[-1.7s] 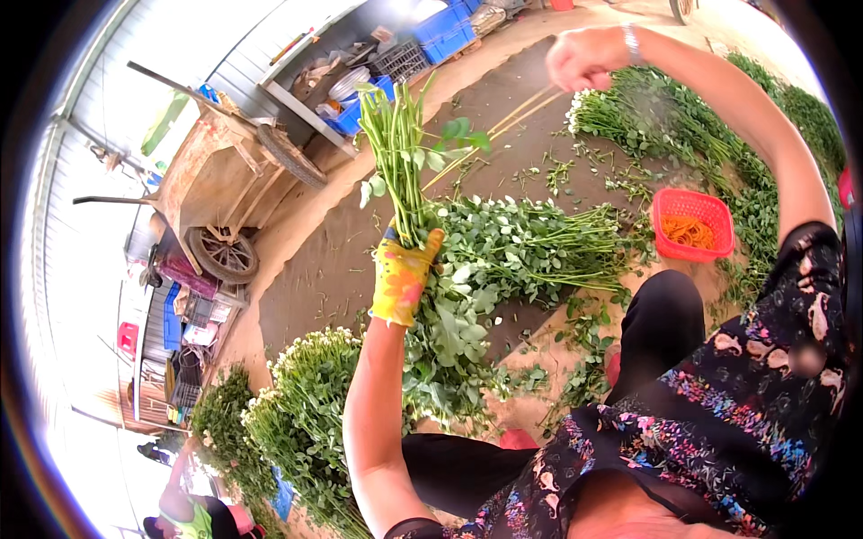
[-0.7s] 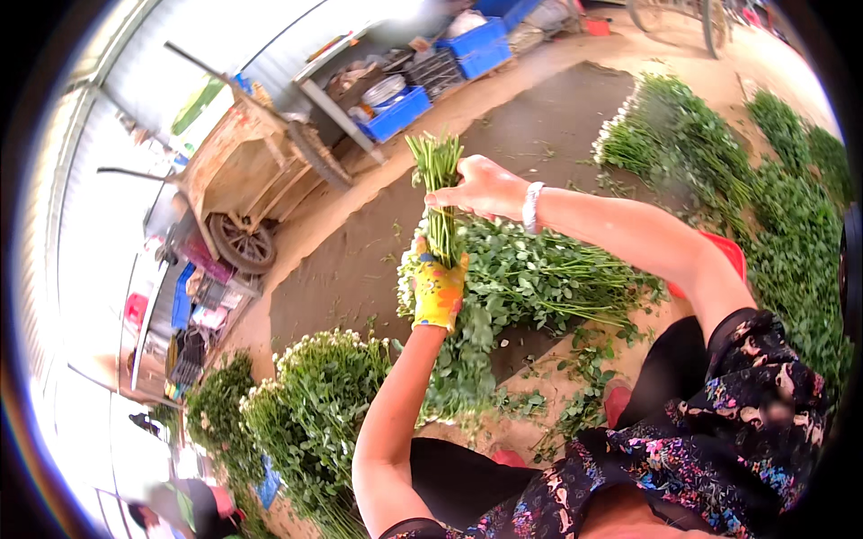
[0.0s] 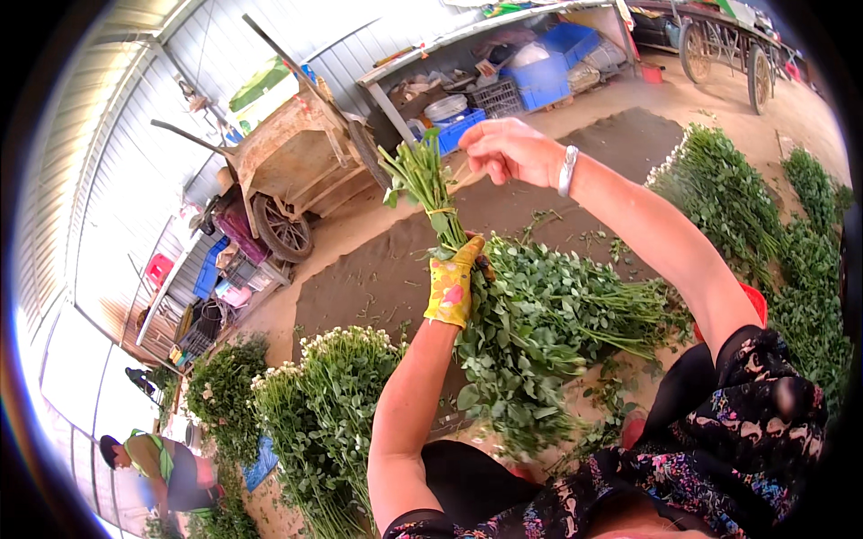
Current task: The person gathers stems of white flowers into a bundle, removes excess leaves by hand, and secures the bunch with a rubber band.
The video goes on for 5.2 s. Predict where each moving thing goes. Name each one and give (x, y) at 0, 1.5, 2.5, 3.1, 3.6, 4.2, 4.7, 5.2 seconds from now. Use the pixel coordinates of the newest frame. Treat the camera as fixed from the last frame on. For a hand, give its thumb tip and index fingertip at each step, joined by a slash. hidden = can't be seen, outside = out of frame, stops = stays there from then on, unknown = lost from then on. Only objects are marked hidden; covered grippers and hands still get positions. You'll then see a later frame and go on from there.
bundle of white spray roses: (492, 323) (482, 308) (569, 227) (695, 168) (669, 135) (646, 198) (625, 175) (598, 154)
left hand: (480, 240)/(478, 240) (475, 188)/(466, 179) (661, 249)/(658, 231) (589, 287)/(604, 262) (644, 244)/(623, 221) (625, 229)/(622, 223) (616, 197)/(620, 189) (625, 183)/(626, 176)
right hand: (473, 148)/(465, 148) (467, 84)/(442, 82) (679, 264)/(682, 241) (749, 205)/(758, 199) (730, 210)/(741, 203) (658, 229)/(651, 229) (674, 166)/(670, 151) (643, 179)/(634, 170)

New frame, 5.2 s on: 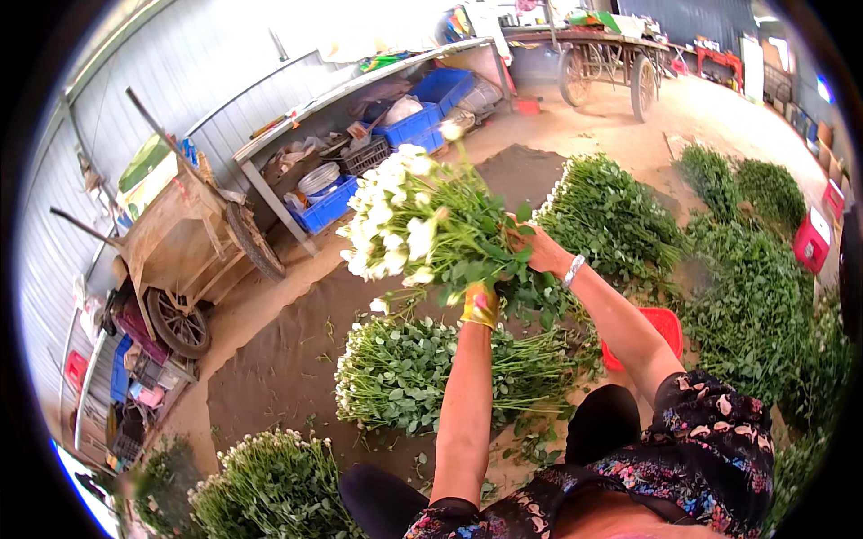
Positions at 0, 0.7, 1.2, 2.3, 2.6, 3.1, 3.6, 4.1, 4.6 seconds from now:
bundle of white spray roses: (465, 236) (561, 214) (512, 225) (571, 276) (606, 206) hidden hidden hidden hidden
bunch of white flower stems: hidden hidden hidden hidden hidden hidden hidden (409, 345) (423, 368)
left hand: (498, 260)/(498, 250) (537, 266)/(542, 257) (525, 253)/(515, 236) (547, 287)/(544, 288) (509, 330)/(493, 325) (394, 441)/(386, 443) (410, 436)/(408, 435) (431, 423)/(428, 422) (425, 422)/(424, 419)
right hand: (516, 255)/(506, 246) (541, 234)/(539, 208) (532, 219)/(514, 202) (594, 280)/(585, 259) (615, 210)/(615, 181) (494, 332)/(491, 328) (428, 379)/(430, 368) (429, 366)/(432, 354) (441, 384)/(438, 370)

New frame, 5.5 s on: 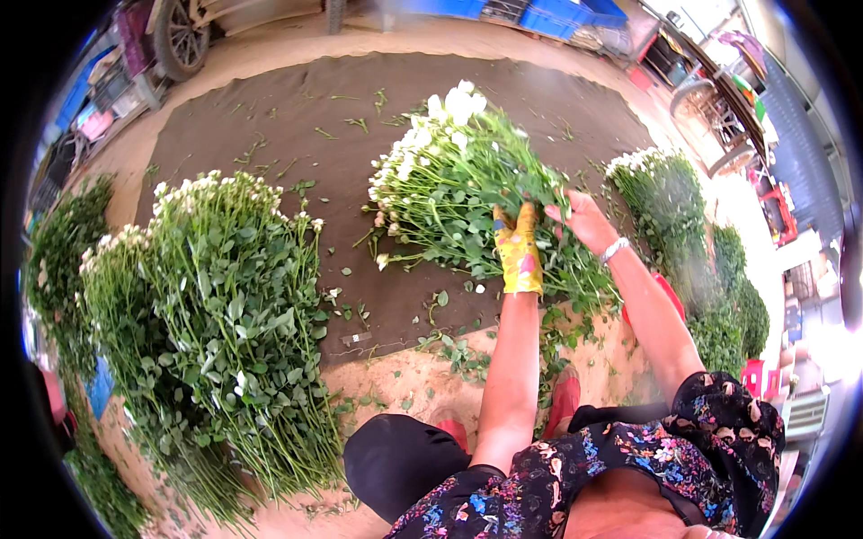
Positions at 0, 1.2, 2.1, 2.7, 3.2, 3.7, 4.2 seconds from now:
bunch of white flower stems: (512, 175) (422, 312) (445, 309) (456, 320) (461, 304) (461, 288) (455, 277)
left hand: (527, 206)/(505, 196) (421, 284)/(420, 296) (440, 302)/(451, 284) (429, 297)/(437, 293) (441, 287)/(439, 271) (437, 280)/(449, 261) (447, 272)/(454, 258)
right hand: (547, 210)/(546, 208) (475, 328)/(464, 307) (486, 319)/(469, 296) (517, 218)/(517, 199) (545, 205)/(548, 180) (516, 283)/(502, 273) (503, 288)/(487, 274)

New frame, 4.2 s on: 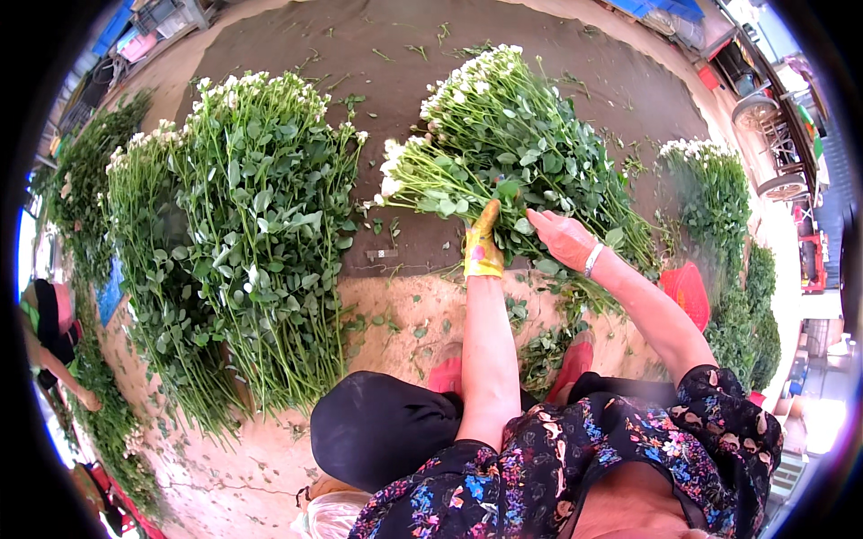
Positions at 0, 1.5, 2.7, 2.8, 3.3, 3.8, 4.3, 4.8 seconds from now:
bunch of white flower stems: (496, 209) (500, 245) (500, 241) (499, 243) (502, 240) (513, 228) (500, 206) (508, 204)
left hand: (490, 201)/(499, 190) (481, 210)/(487, 217) (484, 210)/(490, 216) (482, 212)/(488, 217) (488, 210)/(492, 215) (502, 200)/(508, 202) (488, 195)/(497, 190) (496, 201)/(496, 187)
right hand: (543, 232)/(530, 213) (536, 200)/(535, 192) (574, 149)/(574, 138) (557, 157)/(559, 148) (541, 142)/(547, 131) (598, 136)/(589, 129) (542, 199)/(531, 180) (536, 226)/(518, 204)

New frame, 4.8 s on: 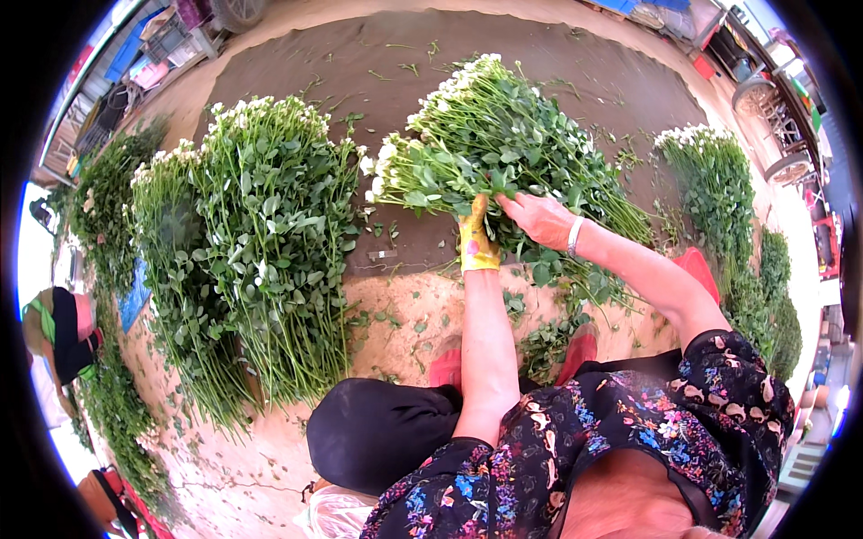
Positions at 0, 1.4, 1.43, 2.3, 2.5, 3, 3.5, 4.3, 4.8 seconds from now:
bunch of white flower stems: (492, 199) (525, 125) (522, 126) (476, 226) (472, 232) (483, 228) (493, 205) (515, 205) (488, 229)
left hand: (480, 197)/(481, 185) (522, 158)/(497, 132) (522, 157)/(497, 136) (462, 197)/(467, 204) (462, 205)/(469, 213) (473, 204)/(480, 211) (485, 192)/(495, 190) (512, 210)/(520, 172) (467, 207)/(482, 199)
right hand: (521, 218)/(502, 198) (539, 186)/(550, 162) (537, 186)/(550, 163) (552, 148)/(558, 148) (564, 136)/(562, 140) (556, 167)/(561, 165) (575, 148)/(599, 154) (543, 208)/(536, 211) (557, 170)/(562, 167)

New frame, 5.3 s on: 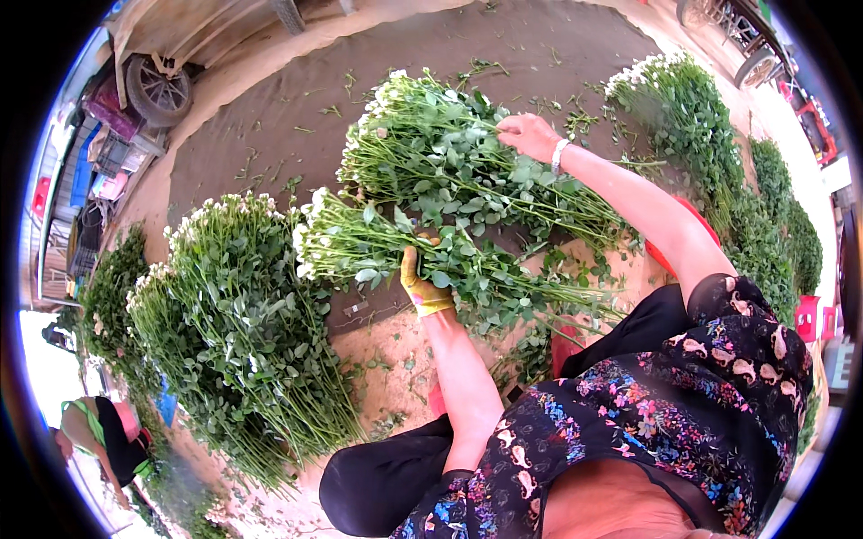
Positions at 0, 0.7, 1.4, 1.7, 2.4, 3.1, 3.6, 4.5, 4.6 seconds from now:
bunch of white flower stems: (434, 259) (432, 234) (423, 219) (423, 223) (442, 221) (432, 255) (430, 224) (450, 169) (459, 157)
left hand: (407, 250)/(418, 231) (415, 241)/(428, 219) (417, 240)/(425, 213) (413, 232)/(425, 207) (418, 227)/(431, 205) (385, 224)/(389, 223) (431, 206)/(420, 213) (478, 190)/(457, 179) (487, 188)/(446, 182)
right hand: (502, 138)/(502, 132) (513, 180)/(504, 171) (485, 217)/(483, 203) (496, 191)/(481, 168) (490, 231)/(477, 227) (515, 277)/(491, 253) (523, 285)/(508, 272) (525, 298)/(512, 308) (532, 309)/(516, 315)

